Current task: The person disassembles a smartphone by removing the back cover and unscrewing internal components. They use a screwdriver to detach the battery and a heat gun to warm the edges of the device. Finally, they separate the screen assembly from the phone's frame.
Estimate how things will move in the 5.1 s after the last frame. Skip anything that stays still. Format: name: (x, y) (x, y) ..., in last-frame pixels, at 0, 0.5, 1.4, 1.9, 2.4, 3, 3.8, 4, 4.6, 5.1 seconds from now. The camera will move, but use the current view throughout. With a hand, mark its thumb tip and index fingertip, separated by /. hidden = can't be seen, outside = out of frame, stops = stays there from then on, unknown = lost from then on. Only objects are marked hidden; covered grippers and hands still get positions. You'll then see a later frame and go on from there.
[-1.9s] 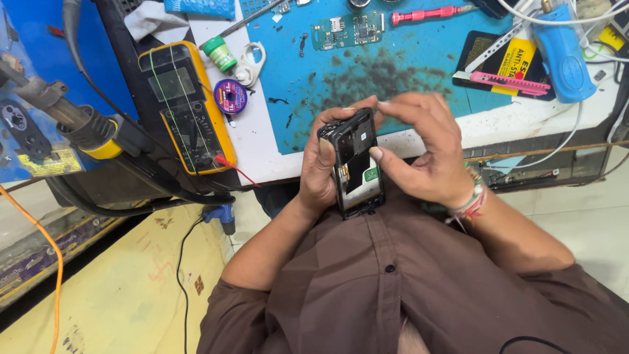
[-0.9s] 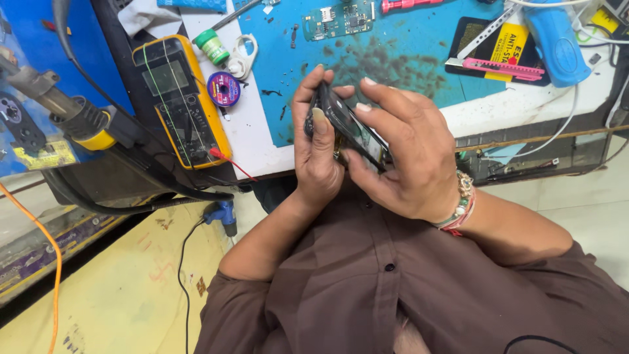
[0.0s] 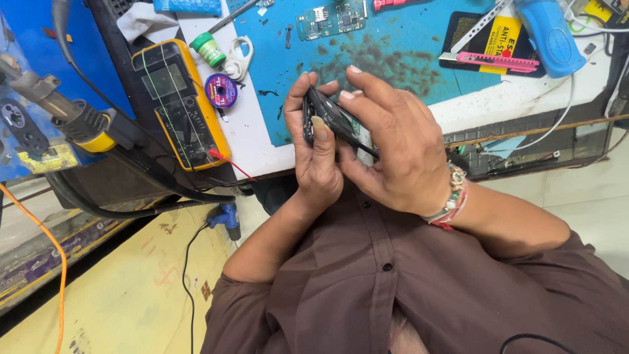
smartphone with cracked screen: (324, 133) (326, 143) (344, 150) (348, 133) (351, 133) (339, 136) stops
black phone back frame: (343, 122) (338, 130) (350, 127) (374, 122) (374, 117) (337, 126) stops
red precision screwdriver: (398, 1) (398, 1) (398, 1) (398, 1) hidden hidden (409, 68) (406, 69) (402, 80) (392, 80)
left hand: (320, 126)/(307, 84) (298, 133)/(300, 86) (332, 130)/(325, 86) (381, 147)/(340, 92) (385, 146)/(346, 90) (298, 99)/(332, 75) (298, 96)/(341, 77) stops
right hand: (346, 145)/(349, 96) (347, 171)/(361, 102) (377, 166)/(358, 118) (375, 135)/(367, 95) (375, 129)/(367, 95) (423, 22)/(400, 6) (394, 80)/(445, 58) (391, 79)/(443, 58) (393, 88)/(438, 75) (383, 95)/(417, 79)

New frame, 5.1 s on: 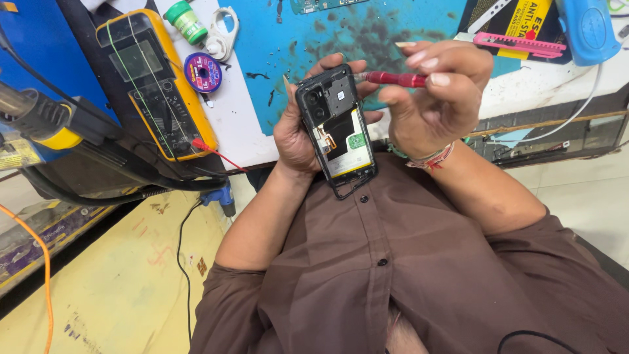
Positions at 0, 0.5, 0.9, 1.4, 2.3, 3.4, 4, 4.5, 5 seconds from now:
smartphone with cracked screen: (336, 132) (335, 133) (336, 133) (337, 133) (336, 133) (342, 136) (340, 132) (323, 115) (281, 112)
black phone back frame: (333, 120) (332, 122) (333, 122) (334, 123) (335, 123) (347, 123) (338, 115) (328, 97) (286, 87)
red precision screwdriver: (403, 80) (401, 59) (404, 52) (405, 51) hidden outside stops
white and yellow phone battery: (348, 156) (348, 158) (349, 158) (349, 158) (350, 158) (350, 158) (349, 155) (340, 134) (292, 122)
left hand: (286, 83)/(339, 61) (285, 85)/(338, 62) (284, 85)/(336, 61) (285, 89)/(334, 65) (291, 106)/(335, 57) (309, 103)/(329, 62) (289, 91)/(327, 66) (274, 85)/(287, 42) (232, 82)/(227, 50)
right hand: (389, 91)/(431, 77) (403, 72)/(433, 40) (412, 61)/(442, 30) (419, 57)/(453, 18) (406, 7)/outside (351, 119)/(342, 61) (373, 88)/(371, 50) (327, 157)/(345, 64) (296, 139)/(292, 61)

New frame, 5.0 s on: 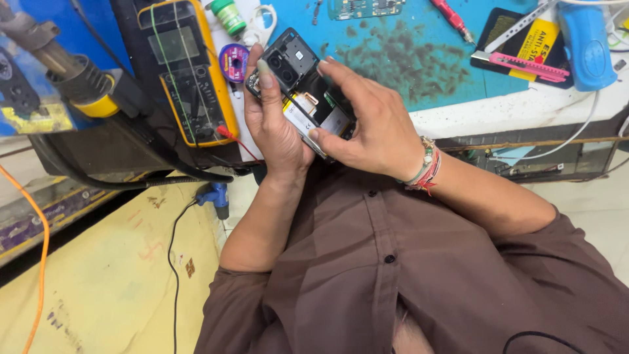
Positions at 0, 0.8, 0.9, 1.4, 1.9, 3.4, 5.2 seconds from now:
smartphone with cracked screen: (303, 110) (280, 121) (275, 124) (293, 137) (325, 152) (342, 140) (341, 151)
black phone back frame: (312, 87) (311, 57) (304, 48) stops
white and yellow phone battery: (313, 120) (291, 132) (287, 134) (304, 151) (331, 171) hidden hidden
left hand: (263, 76)/(260, 47) (220, 102)/(231, 67) (214, 107)/(228, 69) (228, 118)/(263, 79) (284, 126)/(319, 94) (324, 132)/(330, 101) (337, 149)/(341, 136)
right hand: (317, 135)/(324, 61) (331, 70)/(314, 43) (337, 43)/(313, 33) (327, 116)/(322, 101) (344, 143)/(353, 132) (361, 160)/(365, 145) (447, 34)/(445, 30)

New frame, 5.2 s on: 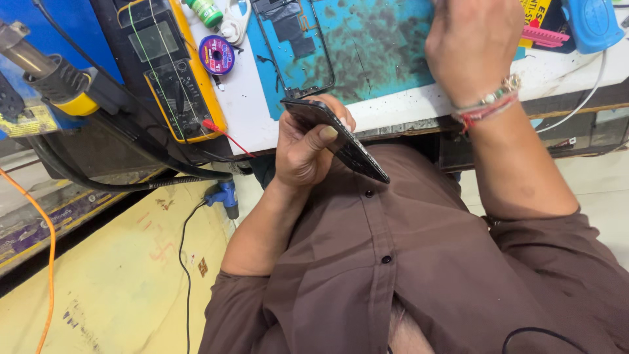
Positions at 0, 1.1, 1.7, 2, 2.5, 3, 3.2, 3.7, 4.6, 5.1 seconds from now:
red precision screwdriver: hidden (437, 117) (439, 130) stops
right hand: (442, 5)/(440, 1) (415, 128)/(423, 118) (406, 135)/(423, 125) (405, 138)/(424, 126) stops

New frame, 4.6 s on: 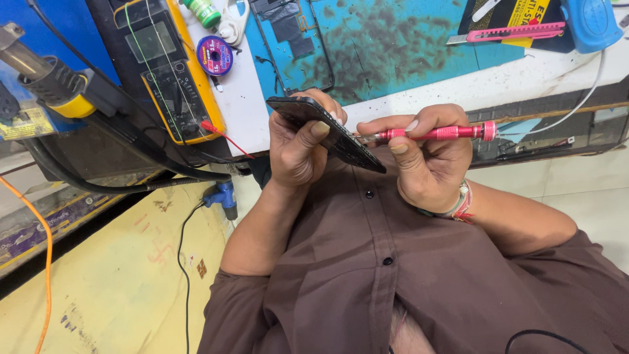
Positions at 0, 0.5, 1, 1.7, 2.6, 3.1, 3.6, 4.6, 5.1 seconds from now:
smartphone with cracked screen: (329, 133) (330, 133) (330, 132) (326, 109) (340, 130) (329, 127) (321, 119) (376, 150) (360, 148)
red precision screwdriver: (431, 133) (432, 133) (432, 134) (383, 142) (379, 104) hidden hidden hidden hidden
white and yellow phone battery: hidden hidden hidden hidden (346, 147) (337, 142) (334, 133) (359, 130) (373, 128)
left hand: (323, 128)/(323, 115) (323, 128)/(325, 115) (322, 127)/(322, 113) (311, 115)/(306, 75) (280, 91)/(366, 80) (275, 95)/(354, 67) (274, 109)/(335, 65) (369, 264)/(398, 139) (354, 142)/(382, 97)
right hand: (397, 140)/(417, 126) (399, 140)/(418, 125) (396, 139)/(417, 126) (360, 140)/(361, 123) (371, 115)/(364, 100) unknown

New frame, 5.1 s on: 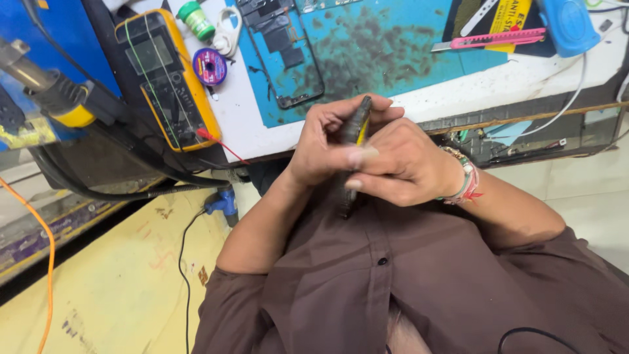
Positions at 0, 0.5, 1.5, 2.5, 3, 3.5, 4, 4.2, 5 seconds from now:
smartphone with cracked screen: (352, 152) (308, 145) (360, 123) (362, 125) (347, 109) (333, 119) (338, 135) (341, 134) (351, 142)
white and yellow phone battery: (363, 133) (409, 39) (383, 11) stops
pink utility knife: (496, 39) (496, 39) (496, 39) (496, 39) (496, 39) (496, 39) (496, 39) (453, 40) (488, 111)
left hand: (345, 146)/(373, 103) (270, 118)/(333, 77) (314, 91)/(389, 102) (337, 108)/(379, 119) (315, 98)/(362, 74) (283, 93)/(353, 66) (283, 102)/(366, 88) (286, 96)/(370, 89) (296, 102)/(385, 109)
right hand: (361, 185)/(383, 184) (422, 43)/(444, 50) (383, 78)/(382, 56) (374, 126)/(380, 119) (366, 159)/(370, 156) (371, 145)/(365, 139) (467, 50)/(462, 30) (475, 49)/(477, 37) (474, 112)/(473, 83)

